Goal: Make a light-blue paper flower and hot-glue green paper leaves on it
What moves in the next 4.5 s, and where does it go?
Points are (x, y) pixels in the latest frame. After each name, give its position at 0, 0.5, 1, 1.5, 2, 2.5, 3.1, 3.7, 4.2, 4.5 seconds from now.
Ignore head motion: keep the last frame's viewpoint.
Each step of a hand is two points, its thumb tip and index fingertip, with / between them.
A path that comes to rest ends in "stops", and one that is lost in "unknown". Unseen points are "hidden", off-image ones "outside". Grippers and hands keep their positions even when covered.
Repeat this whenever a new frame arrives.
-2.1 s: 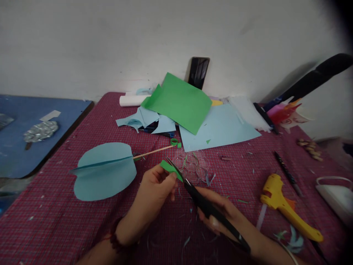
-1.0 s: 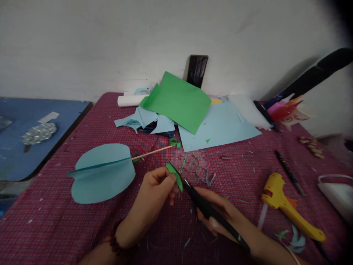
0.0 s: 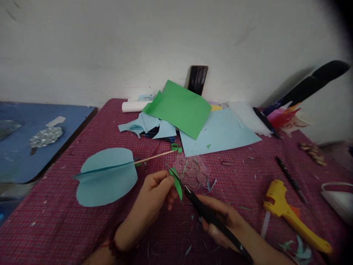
black-handled scissors: (203, 209) (203, 210) (198, 207) (200, 211) (202, 216) stops
small green paper leaf: (177, 183) (177, 182) (177, 183) (206, 234) (203, 214) (204, 210) (202, 208) (202, 205) (199, 200) (192, 196)
left hand: (177, 179)/(175, 192) (177, 177)/(175, 192) (185, 187)/(180, 188) (210, 234)/(202, 217) (204, 210)/(196, 207) (204, 212)/(197, 210) (200, 205)/(198, 202) (200, 197)/(192, 202) (198, 194)/(197, 202) (196, 197)/(192, 201)
right hand: (203, 231)/(188, 199) (201, 231)/(185, 200) (207, 217)/(193, 200) (213, 228)/(207, 220) (207, 209)/(207, 210) (206, 204)/(209, 208) (203, 213)/(202, 207) (202, 214)/(206, 217) (198, 213)/(205, 219) (197, 216)/(203, 221)

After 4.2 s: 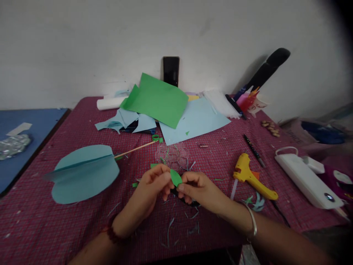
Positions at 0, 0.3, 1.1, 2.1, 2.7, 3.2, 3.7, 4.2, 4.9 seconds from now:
left hand: (171, 172)/(173, 180) (173, 176)/(169, 180) (166, 165)/(173, 183) (172, 169)/(172, 185) (179, 178)/(173, 184) (172, 173)/(166, 180) (172, 170)/(169, 183) (177, 181)/(174, 180) (176, 180)/(176, 183)
right hand: (175, 189)/(182, 193) (174, 191)/(180, 195) (182, 176)/(187, 181) (182, 176)/(186, 179) (183, 176)/(187, 180) (187, 168)/(190, 175) (182, 176)/(184, 176) (180, 180)/(183, 179) (179, 178)/(182, 181)

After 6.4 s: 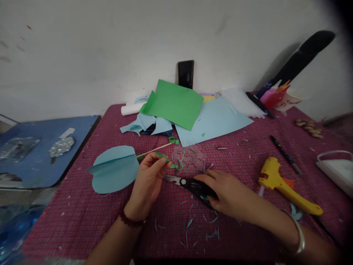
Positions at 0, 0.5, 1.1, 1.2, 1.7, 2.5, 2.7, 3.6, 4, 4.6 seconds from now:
black-handled scissors: (195, 187) (203, 178) (195, 185) (195, 185) (194, 186) (193, 188) (193, 187) (211, 179) (200, 186) (201, 174)
small green paper leaf: (162, 156) (158, 156) (171, 171) (171, 171) (172, 172) (173, 170) (173, 169) (173, 160) (173, 170) (170, 162)
left hand: (169, 159)/(162, 159) (163, 159)/(158, 157) (173, 166)/(167, 176) (173, 167)/(168, 177) (173, 166)/(168, 176) (175, 164)/(170, 177) (175, 164)/(170, 177) (178, 166)/(174, 177) (174, 176)/(167, 184) (174, 169)/(170, 183)
right hand: (212, 193)/(194, 182) (214, 214)/(193, 166) (202, 209)/(186, 177) (204, 211)/(186, 177) (201, 209)/(184, 179) (198, 207)/(184, 179) (198, 207)/(184, 179) (207, 197)/(194, 167) (211, 208)/(191, 184) (202, 190)/(192, 171)

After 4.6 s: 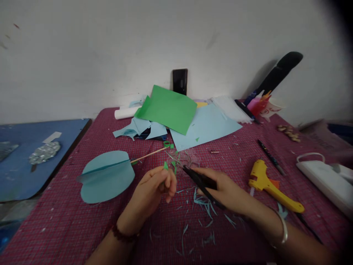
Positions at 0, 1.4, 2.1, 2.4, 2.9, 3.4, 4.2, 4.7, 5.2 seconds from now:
black-handled scissors: (196, 177) (192, 169) (192, 169) (192, 169) (192, 169) (189, 171) (202, 178) (209, 194) (216, 192)
small green paper leaf: (166, 166) (185, 180) (186, 183) (185, 183) (185, 180) (186, 183) (170, 169) (168, 165) (160, 159)
left hand: (170, 174)/(165, 188) (186, 179)/(181, 185) (173, 164)/(179, 181) (186, 182)/(182, 184) (183, 174)/(181, 181) (187, 181)/(180, 185) (173, 168)/(166, 170) (171, 163)/(168, 165) (161, 160)/(155, 158)
right hand: (197, 194)/(187, 175) (188, 182)/(192, 184) (188, 187)/(193, 190) (188, 185)/(192, 189) (189, 185)/(193, 188) (196, 182)/(194, 182) (221, 186)/(206, 182) (230, 204)/(216, 201) (237, 202)/(225, 197)

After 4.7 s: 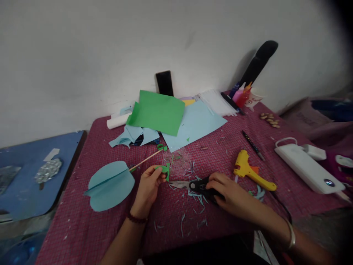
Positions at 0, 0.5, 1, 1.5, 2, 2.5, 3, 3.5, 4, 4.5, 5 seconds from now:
black-handled scissors: (201, 187) (206, 185) (205, 167) (212, 170) stops
small green paper leaf: (163, 169) (154, 166) (167, 172) (227, 146) stops
black pen with grey end: (253, 146) (253, 146) (253, 146) (251, 139) (253, 138) (350, 150) (269, 129) (251, 142) (250, 142) (260, 154) (273, 169)
left hand: (165, 168)/(163, 168) (155, 167)/(151, 165) (172, 173)/(164, 171) (230, 146)/(229, 140) (227, 144)/(229, 140) (226, 151)/(229, 148) stops
right hand: (218, 193)/(206, 192) (224, 190)/(213, 188) (217, 179)/(212, 176) (255, 145)/(249, 138) (258, 143)/(249, 140) (333, 152)/(340, 149) (264, 127)/(254, 129) (243, 138)/(242, 140) (239, 139)/(239, 141) unknown

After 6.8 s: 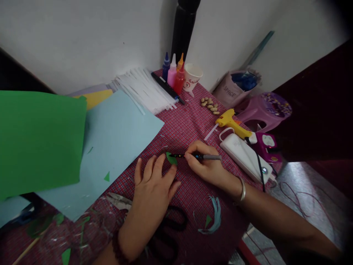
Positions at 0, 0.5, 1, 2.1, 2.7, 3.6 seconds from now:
black pen with grey end: (196, 156) (198, 158) (200, 145) (211, 164) (220, 179) outside
left hand: (176, 179)/(175, 167) (176, 180)/(176, 169) (176, 180)/(177, 171) (141, 187)/(144, 187) (152, 253)/(142, 233) outside
right hand: (187, 155)/(188, 160) (189, 157)/(192, 163) (197, 143)/(195, 145) (220, 156)/(210, 160) (219, 187)/(212, 177) outside

